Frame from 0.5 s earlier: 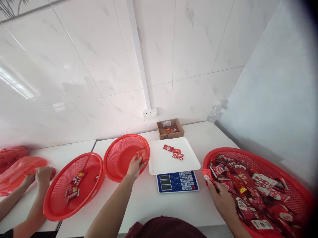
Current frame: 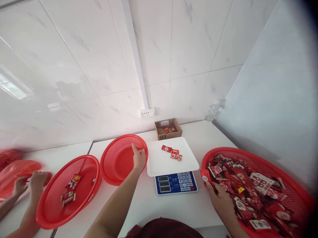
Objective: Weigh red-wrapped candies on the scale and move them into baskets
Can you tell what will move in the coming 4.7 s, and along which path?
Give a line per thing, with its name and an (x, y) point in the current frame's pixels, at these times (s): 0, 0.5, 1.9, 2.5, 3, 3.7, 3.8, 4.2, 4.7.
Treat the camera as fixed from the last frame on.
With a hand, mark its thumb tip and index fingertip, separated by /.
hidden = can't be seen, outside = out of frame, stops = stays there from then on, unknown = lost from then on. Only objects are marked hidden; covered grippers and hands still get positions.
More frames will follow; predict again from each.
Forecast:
red candy with white circle: (166, 149) (166, 148) (127, 162) stops
red and white patterned candy: (176, 157) (176, 157) (176, 157) (175, 162) (138, 156) (130, 168) stops
small red candy: (175, 151) (175, 151) (175, 151) (175, 151) (175, 151) (179, 151) (175, 152) (148, 155) hidden
red candy with white circle: (205, 177) (205, 175) (204, 177) (205, 178) (204, 178) (204, 177) (204, 178) (204, 177) (181, 169)
left hand: (143, 150)/(132, 144) (160, 150)/(163, 145) (159, 159)/(161, 154) (173, 163)/(177, 160) (139, 156)/(140, 156) (177, 158)/(183, 153) (176, 158)/(182, 155) (149, 157)/(151, 153) (142, 169)/(141, 164)
right hand: (207, 183)/(206, 184) (207, 182)/(206, 184) (206, 184)/(205, 185) (207, 184)/(206, 186) (207, 185)/(206, 185) (206, 184)/(205, 185) (206, 184)/(205, 185) (206, 184)/(205, 184) (182, 172)/(181, 176)

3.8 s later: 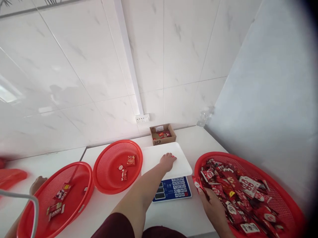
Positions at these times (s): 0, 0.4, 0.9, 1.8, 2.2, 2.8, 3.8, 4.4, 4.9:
small red candy: (169, 157) (143, 161) hidden hidden hidden hidden hidden hidden hidden
red candy with white circle: (197, 182) (196, 182) (175, 175) (173, 157) stops
large red and gold candy packet: hidden hidden hidden hidden hidden hidden (259, 191) (171, 199) (160, 163)
left hand: (171, 163)/(176, 160) (144, 163)/(145, 159) (136, 176)/(136, 171) (158, 188)/(158, 184) (159, 190)/(160, 187) (160, 194)/(161, 191) (167, 198)/(168, 195) (169, 188)/(170, 190) (148, 169)/(145, 159)
right hand: (198, 189)/(198, 190) (198, 188)/(198, 189) (175, 178)/(174, 182) unknown

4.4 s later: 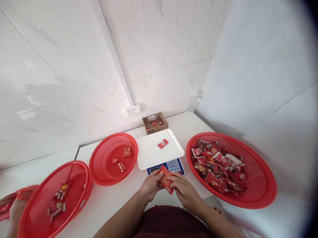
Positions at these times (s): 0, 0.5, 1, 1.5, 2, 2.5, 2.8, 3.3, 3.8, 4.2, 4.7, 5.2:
large red and gold candy packet: (166, 179) (155, 151) (155, 151) (154, 145) stops
dark red candy with white label: hidden hidden hidden hidden hidden hidden hidden hidden (217, 169) (170, 180) (158, 150) (158, 150)
left hand: (163, 170)/(165, 172) (143, 157)/(140, 149) (131, 161)/(131, 155) (159, 155)/(159, 149) (145, 170)/(147, 167) (152, 188)/(153, 185) (155, 185)/(155, 185) (156, 183)/(155, 182) (166, 183)/(165, 181) (171, 178)/(169, 182) (156, 156)/(153, 150) (158, 162)/(159, 161)
right hand: (177, 187)/(170, 189) (196, 179)/(193, 170) (200, 180)/(196, 170) (200, 180)/(195, 170) (200, 180)/(196, 170) (201, 180)/(195, 169) (200, 178)/(196, 168) (228, 180)/(225, 170) (210, 168)/(207, 166) (175, 177)/(173, 175) (206, 175)/(204, 173) (225, 180)/(224, 178)

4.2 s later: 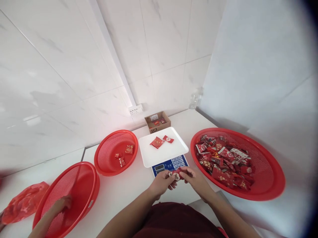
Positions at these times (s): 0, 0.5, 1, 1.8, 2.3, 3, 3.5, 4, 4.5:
dark red candy with white label: (176, 175) (162, 148) stops
red candy with gold label: hidden hidden hidden (226, 166) (175, 187) (176, 151) (172, 145) stops
left hand: (177, 173)/(174, 178) (160, 154)/(157, 148) (163, 159)/(164, 158) (175, 175)/(175, 175) (174, 182)/(174, 189) (164, 179)/(164, 183) (162, 178)/(161, 182) (160, 177)/(160, 181) (154, 177)/(155, 182)
right hand: (180, 171)/(178, 170) (211, 169)/(209, 167) (231, 174)/(230, 173) (224, 165)/(221, 155) (175, 183)/(178, 190) (179, 152)/(178, 155) (171, 154)/(169, 149) (164, 156)/(161, 149) (196, 169)/(196, 159)

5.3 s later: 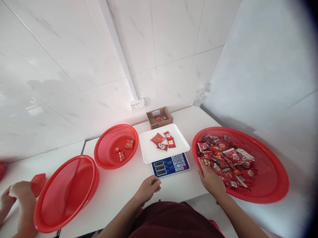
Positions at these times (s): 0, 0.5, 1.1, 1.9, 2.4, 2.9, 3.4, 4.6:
red plastic basket: (66, 193) (66, 193) (66, 193) (66, 193) (90, 153) (112, 154) stops
red plastic basket: (116, 146) (116, 146) (116, 146) (90, 170) (59, 199) stops
dark red candy with white label: (162, 147) (162, 147) (162, 147) (162, 147) (162, 147) (162, 147) (163, 146) (115, 168)
left hand: (162, 180)/(161, 185) (162, 179)/(161, 182) (121, 153)/(113, 148) unknown

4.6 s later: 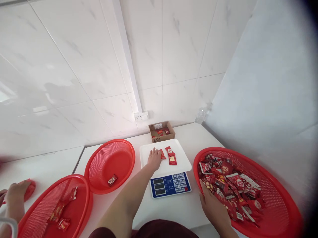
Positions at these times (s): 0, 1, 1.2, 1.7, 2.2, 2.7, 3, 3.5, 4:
red candy with white circle: (169, 151) (169, 151) (169, 151) (169, 151) (169, 151) (169, 151) (172, 151) (143, 153) (119, 173)
large red and gold candy packet: (161, 155) (121, 173) (112, 177) stops
red candy with gold label: (172, 159) (172, 159) (172, 159) (171, 158) (142, 158) (116, 168) stops
left hand: (162, 159)/(162, 153) (121, 160)/(114, 158) (148, 162)/(146, 154) (173, 164)/(174, 163) (141, 161)/(143, 156) (151, 160)/(152, 153) (170, 159)/(175, 153) (143, 158)/(145, 155) (146, 177)/(146, 174)
right hand: (203, 191)/(200, 181) (203, 191)/(200, 181) (203, 191)/(200, 181) (203, 192)/(200, 181) (203, 192)/(200, 181) (203, 192)/(200, 181) (204, 193)/(199, 180) (201, 192)/(200, 179) (219, 201)/(216, 185)

